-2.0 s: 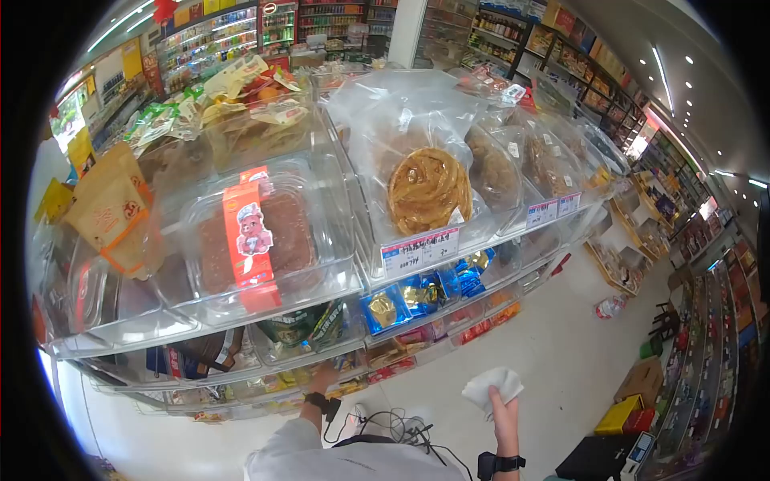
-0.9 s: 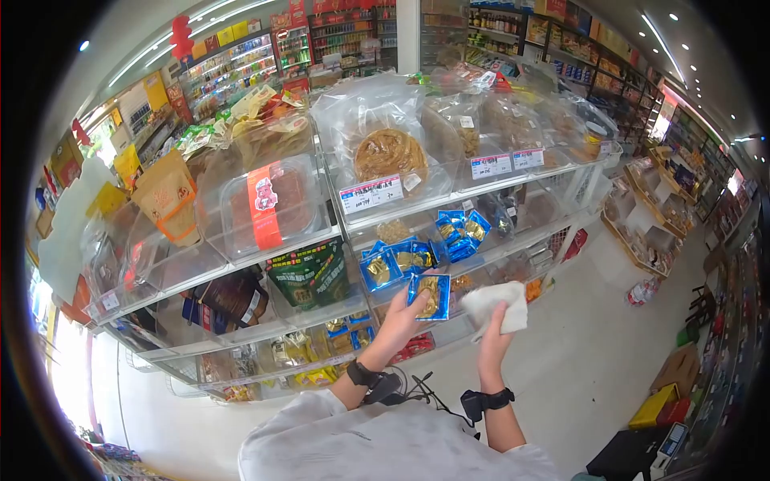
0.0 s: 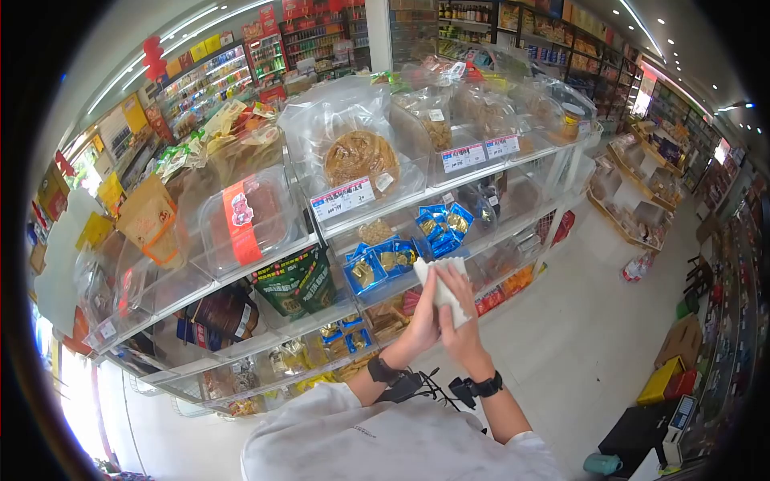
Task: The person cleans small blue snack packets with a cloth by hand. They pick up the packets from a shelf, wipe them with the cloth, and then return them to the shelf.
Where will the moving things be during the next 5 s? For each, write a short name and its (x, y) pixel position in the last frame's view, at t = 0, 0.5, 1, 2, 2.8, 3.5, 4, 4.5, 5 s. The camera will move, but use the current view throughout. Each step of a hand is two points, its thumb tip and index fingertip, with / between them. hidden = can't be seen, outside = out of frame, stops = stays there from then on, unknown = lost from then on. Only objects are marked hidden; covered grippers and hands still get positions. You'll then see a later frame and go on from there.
white cloth: (445, 286) (470, 274) (510, 299) (499, 302) (500, 299) (502, 307) (503, 308) stops
blue and gold snack packet: (452, 291) (440, 287) (476, 284) (461, 294) (463, 293) (465, 299) (465, 301) (466, 302) (465, 307)
left hand: (428, 272)/(456, 271) (431, 269)/(437, 253) (395, 333)/(404, 334) (374, 315)/(368, 345) (333, 385)/(337, 379) (323, 411)/(327, 407) (308, 429)/(308, 417) (425, 352)/(387, 352) (455, 354)/(450, 327)
right hand: (443, 303)/(444, 273) (462, 292)/(462, 276) (487, 291)/(489, 280) (471, 297)/(475, 285) (473, 295)/(477, 281) (476, 302)/(478, 293) unknown

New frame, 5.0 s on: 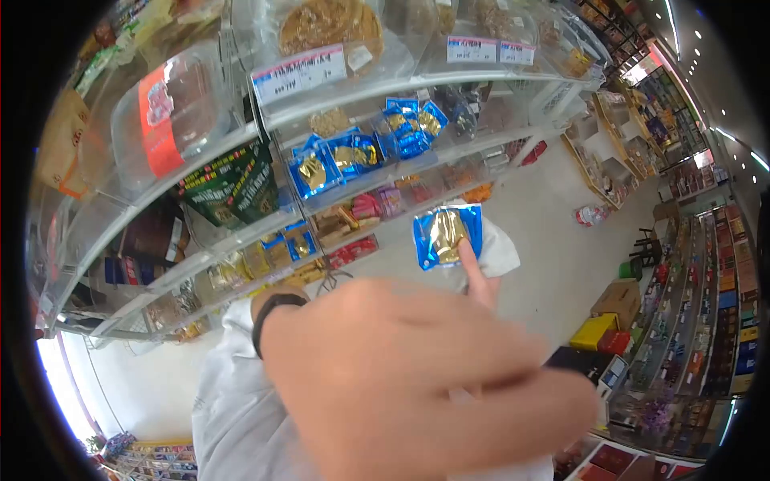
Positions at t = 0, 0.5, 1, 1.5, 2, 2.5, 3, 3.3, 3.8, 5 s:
white cloth: (497, 253) (477, 234) (419, 213) (392, 200) (451, 225) (341, 238) (290, 205) (351, 180) (429, 189) (439, 140)
blue and gold snack packet: (448, 236) (404, 223) (408, 213) (412, 204) (416, 195) (358, 178) (315, 167) (336, 198) (382, 182) (430, 118)
left hand: (505, 376)/(531, 358) (425, 226)/(420, 205) (394, 178)/(407, 154) (369, 164)/(397, 153) (417, 202)/(413, 152) (332, 163)/(360, 169) (267, 170)/(309, 165) (287, 184)/(314, 180) (381, 182)/(378, 174) (353, 218)/(356, 222)
right hand: (469, 244)/(472, 230) (442, 233)/(444, 223) (407, 242)/(421, 200) (376, 231)/(395, 179) (444, 210)/(443, 190) (358, 255)/(352, 226) (283, 240)/(283, 201) (333, 198)/(340, 172) (412, 173)/(411, 172) (436, 119)/(434, 127)

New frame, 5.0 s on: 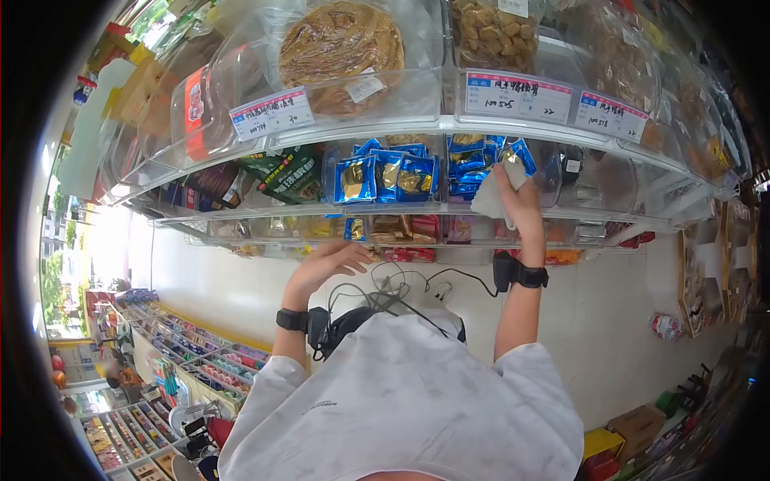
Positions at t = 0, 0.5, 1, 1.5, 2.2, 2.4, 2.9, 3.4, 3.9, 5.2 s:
white cloth: (496, 196) (472, 308) (411, 354) (420, 326) (392, 339) (362, 337) (377, 374) (435, 394) (396, 321) (481, 246)
blue and gold snack packet: hidden hidden hidden (356, 272) (360, 277) (401, 275) (412, 282) (428, 342) (396, 318) (478, 195)
left hand: (356, 246)/(365, 249) (348, 222)/(351, 222) (351, 222)/(349, 219) (346, 271)/(346, 263) (337, 291)/(356, 279) (354, 301)/(388, 291) (357, 318)/(411, 306) (407, 342)/(430, 303) (377, 341)/(404, 335) (385, 221)/(402, 229)
right hand: (498, 170)/(500, 176) (488, 293)/(485, 294) (426, 347)/(427, 348) (416, 332)/(423, 327) (391, 339)/(404, 320) (359, 362)/(378, 341) (347, 381)/(372, 358) (426, 380)/(442, 353) (386, 333)/(406, 303) (469, 223)/(475, 226)

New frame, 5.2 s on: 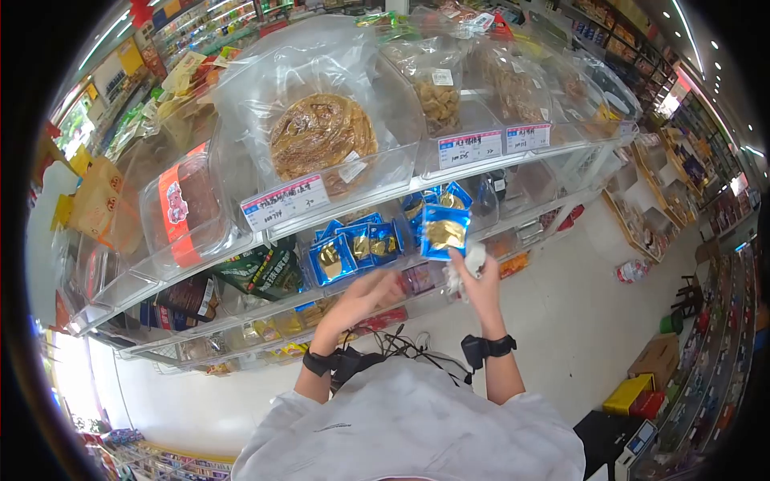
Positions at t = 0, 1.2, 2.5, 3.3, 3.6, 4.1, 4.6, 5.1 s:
white cloth: (466, 268) (471, 343) (442, 381) (397, 329) (444, 313) (362, 294) (390, 308) (377, 281)
blue and gold snack packet: (444, 233) (423, 221) stops
blue and gold snack packet: hidden hidden hidden (377, 307) (375, 284) (371, 295) (366, 306) (365, 283)
left hand: (389, 276)/(400, 280) (312, 309)/(308, 305) (306, 305)/(303, 298) (354, 308)/(366, 298) (344, 283)/(362, 277) (354, 297)/(391, 289) (324, 294)/(347, 279) (358, 284)/(383, 284)
right hand: (450, 255)/(454, 256) (478, 326)/(473, 325) (445, 368)/(443, 368) (372, 320)/(376, 308) (403, 316)/(413, 294) (359, 307)/(362, 276) (387, 300)/(379, 291) (367, 291)/(376, 264)

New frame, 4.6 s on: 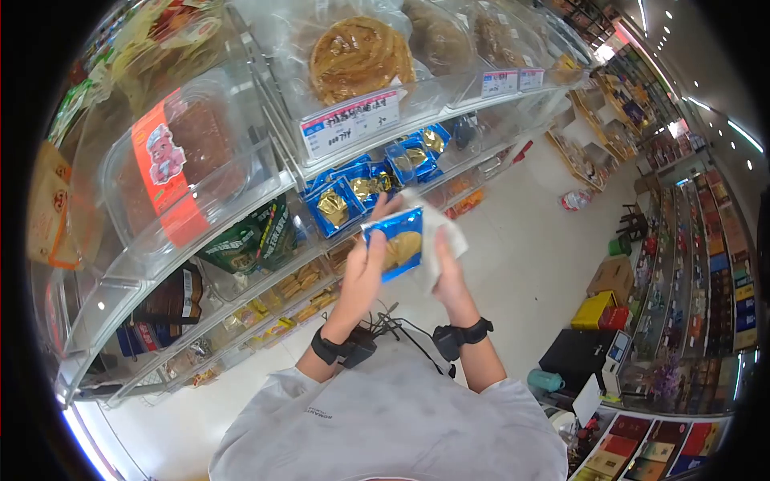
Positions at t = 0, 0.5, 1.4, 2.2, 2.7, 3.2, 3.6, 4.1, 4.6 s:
white cloth: (438, 236) (427, 208) (493, 202) (482, 186) (480, 185) (452, 292) (446, 314) (441, 330) (441, 299)
blue and gold snack packet: (397, 244) (384, 222) (450, 202) (430, 195) (419, 166) stops
left hand: (385, 229)/(394, 212) (403, 216)/(417, 215) (472, 172)/(470, 181) (438, 180)/(434, 184) (356, 254)/(371, 257) (287, 278)/(290, 276) (279, 281)/(274, 272) (270, 278)/(264, 268) (375, 295)/(371, 282)
right hand: (437, 226)/(418, 222) (420, 220)/(421, 192) (492, 206)/(488, 197) (476, 177)/(464, 173) (477, 167)/(477, 164) (455, 277)/(448, 273) (450, 304)/(444, 302) (443, 320)/(438, 320) (451, 288)/(443, 284)

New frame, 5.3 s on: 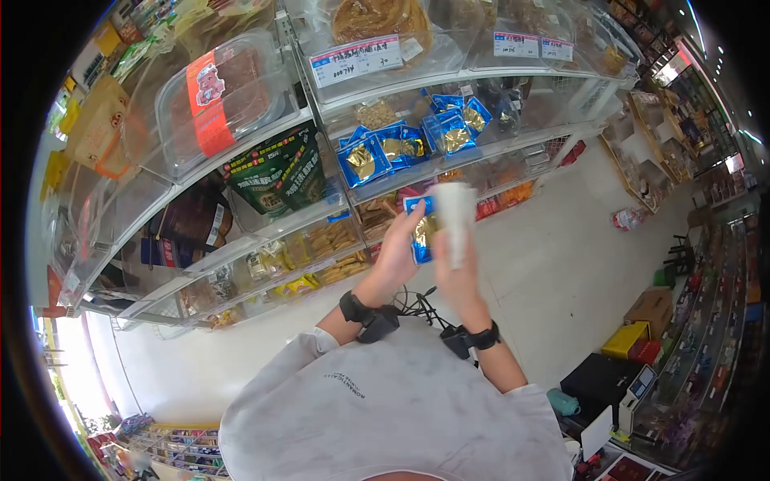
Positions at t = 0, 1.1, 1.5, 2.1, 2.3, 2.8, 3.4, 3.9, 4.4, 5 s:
white cloth: (455, 216) (505, 233) (472, 209) (433, 229) (437, 214) (422, 180) (518, 124) (499, 118) (523, 213) (467, 303)
blue and gold snack packet: (422, 228) (480, 205) (454, 234) (415, 198) (415, 194) (416, 220) (494, 108) (482, 105) (483, 111) hidden
left hand: (411, 200)/(433, 192) (468, 222)/(443, 175) (452, 215)/(468, 227) (396, 181)/(403, 179) (402, 196)/(396, 180) (408, 174)/(424, 189) (432, 148)/(445, 163) (369, 211)/(382, 216) (320, 227)/(322, 226) (327, 230)/(325, 221)
right hand: (442, 230)/(447, 212) (487, 225)/(486, 218) (462, 211)/(463, 194) (432, 214)/(429, 210) (428, 230)/(430, 212) (421, 183)/(426, 171) (509, 119)/(509, 114) (497, 102)/(500, 103) (533, 202)/(526, 200) (478, 294)/(473, 297)

